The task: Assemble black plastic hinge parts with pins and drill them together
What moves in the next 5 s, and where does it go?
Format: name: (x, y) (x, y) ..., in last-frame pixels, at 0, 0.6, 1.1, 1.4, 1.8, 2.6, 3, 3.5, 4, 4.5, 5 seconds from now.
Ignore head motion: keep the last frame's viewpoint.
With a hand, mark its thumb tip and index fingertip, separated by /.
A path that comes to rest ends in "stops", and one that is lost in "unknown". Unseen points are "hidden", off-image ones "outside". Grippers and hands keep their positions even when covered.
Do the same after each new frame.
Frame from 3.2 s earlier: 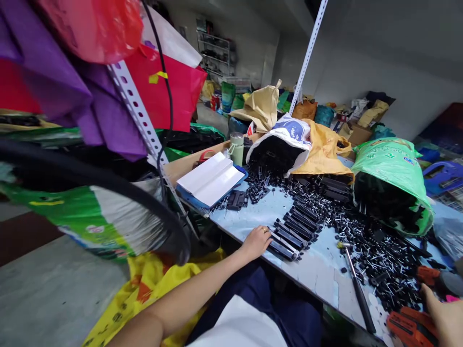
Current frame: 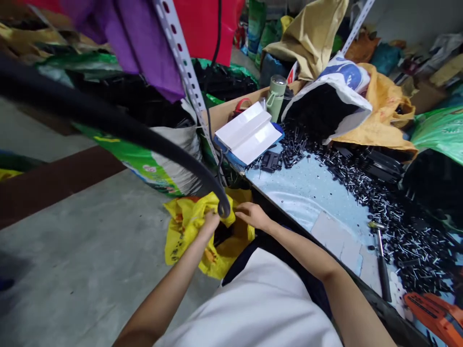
yellow printed sack: (203, 236) (247, 217) stops
narrow black plastic link: hidden hidden hidden (312, 139) (330, 169) (321, 217) (315, 209) (310, 215) (320, 220) (317, 213) (323, 218)
flat black plastic hinge plate: hidden hidden hidden hidden hidden (401, 164) (371, 229) (416, 256) (416, 256) (368, 241) (375, 225)
left hand: (227, 205)/(227, 206) (318, 165)/(307, 155) (314, 127)/(305, 119) (316, 144)/(313, 138) (335, 173)/(328, 168) (315, 218)/(316, 215) (322, 214)/(317, 206) (311, 217)/(310, 211) (318, 221)/(322, 214) (317, 215)/(318, 209) (323, 220)/(326, 214)
right hand: (237, 212)/(236, 204) (322, 230)/(316, 229) (339, 246)/(341, 239) (340, 246)/(338, 240) (348, 242)/(342, 235) (380, 171)/(387, 166) (341, 232)/(343, 224) (336, 214)/(334, 212) outside (330, 238)/(323, 229) (329, 227)/(327, 215)

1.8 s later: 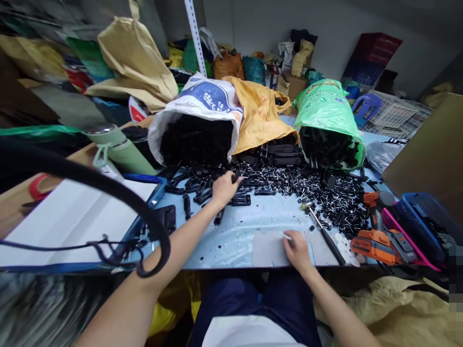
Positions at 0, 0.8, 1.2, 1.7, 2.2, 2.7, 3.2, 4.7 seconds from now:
narrow black plastic link: (235, 179) (252, 233) (233, 235) (234, 243) (247, 239) (240, 235) (250, 234) (250, 259)
flat black plastic hinge plate: hidden (274, 147) (270, 230) (296, 241) (296, 241) (269, 246) (260, 232) (264, 238)
left hand: (241, 181)/(234, 179) (246, 239)/(246, 233) (241, 236)/(235, 229) (234, 245)/(235, 236) (244, 244)/(248, 230) (239, 239)/(242, 228) (249, 238)/(252, 227) (254, 239)/(262, 233)
right hand: (286, 236)/(279, 233) (280, 154)/(283, 147) (280, 230)/(278, 220) (265, 217)/(263, 216) (409, 209)/(409, 210) (271, 245)/(262, 241) (261, 238)/(257, 225) (318, 173)/(324, 168)

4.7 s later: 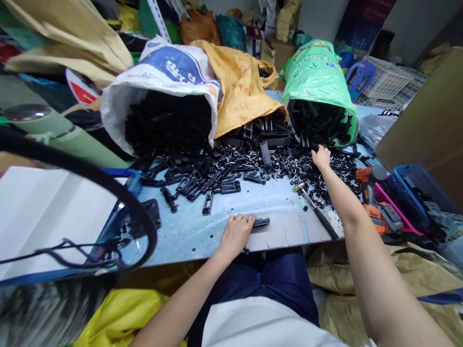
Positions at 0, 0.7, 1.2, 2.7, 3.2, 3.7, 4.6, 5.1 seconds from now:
narrow black plastic link: (246, 243) (242, 236) (239, 231) (246, 237) (246, 237) (246, 237) (248, 244) (247, 244)
long black forked plastic arm: (316, 149) (309, 165) (279, 237) (283, 239) stops
small metal pin with black head: hidden hidden hidden hidden (242, 196) (238, 219) (241, 227) (242, 227)
left hand: (248, 224)/(257, 217) (258, 215)/(257, 198) (265, 227)/(267, 218) (268, 183)/(271, 186) (244, 198)/(243, 199) (243, 217)/(241, 220) (240, 231)/(245, 223) (240, 232)/(245, 224)
right hand: (311, 151)/(318, 146) (299, 172)/(300, 166) (276, 240)/(280, 232) (290, 187)/(287, 183) (288, 181)/(284, 180) (267, 191)/(264, 187) (277, 223)/(278, 228) (278, 225)/(279, 230)

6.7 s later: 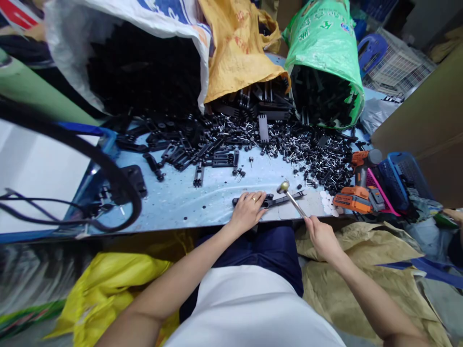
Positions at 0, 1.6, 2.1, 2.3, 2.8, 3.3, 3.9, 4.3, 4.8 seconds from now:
small hammer with black grip: (299, 208) (316, 183) stops
narrow black plastic link: (240, 201) hidden (249, 157) stops
flat black plastic hinge plate: (262, 200) hidden (252, 159) (249, 160) stops
long black forked plastic arm: (285, 200) (284, 267) hidden hidden hidden hidden hidden hidden hidden
narrow black plastic link: (199, 175) (199, 175) (199, 175) (192, 174) (241, 187) (249, 187) (252, 185) (240, 187) (243, 211)
flat black plastic hinge plate: (263, 128) (263, 128) (264, 122) (272, 136) (255, 193) (257, 185) (257, 189) (257, 193) (256, 195)
right hand: (305, 215)/(307, 228) (262, 226)/(249, 218) (263, 131)/(268, 120) (267, 139)/(272, 130) (259, 199)/(255, 186) (258, 193)/(250, 177) (256, 194)/(253, 174) (274, 158)/(271, 151) (313, 116)/(321, 112)

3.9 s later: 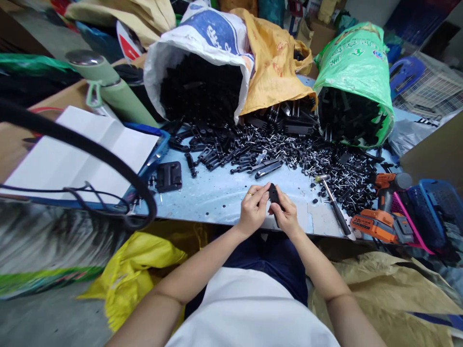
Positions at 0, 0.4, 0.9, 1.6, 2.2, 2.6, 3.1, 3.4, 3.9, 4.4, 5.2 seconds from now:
narrow black plastic link: (271, 194) (259, 194) (257, 218) (256, 211) (259, 220) (252, 215) (251, 209) (248, 208) (245, 210) (250, 214) (261, 223)
flat black plastic hinge plate: (275, 198) (274, 202) (271, 203) (272, 203) (271, 208) (259, 209) (271, 207) (268, 208) (266, 213) (280, 221) (271, 213)
long black forked plastic arm: hidden hidden hidden hidden (355, 172) (337, 193) (294, 214) (294, 219) (294, 221) (307, 224) (307, 224)
small metal pin with black head: hidden hidden hidden hidden hidden hidden hidden hidden hidden (325, 210) (293, 210)
left hand: (265, 192)/(271, 182) (262, 199)/(267, 186) (263, 204)/(270, 198) (261, 212)/(268, 203) (263, 208)/(270, 204) (275, 193)/(279, 192) (273, 197)/(273, 202) (283, 221)/(277, 206) (278, 225)/(274, 213) (315, 206)/(315, 203) (259, 207)/(250, 213)
right hand: (273, 203)/(272, 183) (293, 171)/(291, 164) (336, 135)/(344, 132) unknown

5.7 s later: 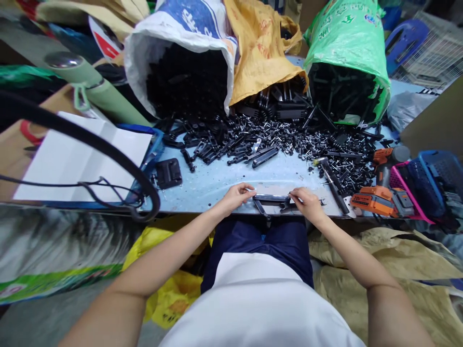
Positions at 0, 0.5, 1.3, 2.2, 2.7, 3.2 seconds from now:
narrow black plastic link: (260, 209) (260, 207) (273, 204) (268, 207) (263, 227) hidden
flat black plastic hinge plate: (272, 199) (271, 198) (283, 199) (279, 206) (276, 230) hidden
long black forked plastic arm: (292, 207) (292, 207) (296, 206) (301, 200) (289, 224) hidden
left hand: (258, 192)/(253, 190) (263, 209)/(256, 212) (280, 207)/(279, 194) (271, 196)/(260, 203) (265, 213)/(255, 222) unknown
right hand: (290, 196)/(288, 198) (262, 205)/(257, 193) (294, 207)/(302, 198) (275, 213)/(278, 200) (290, 231)/(299, 222) unknown

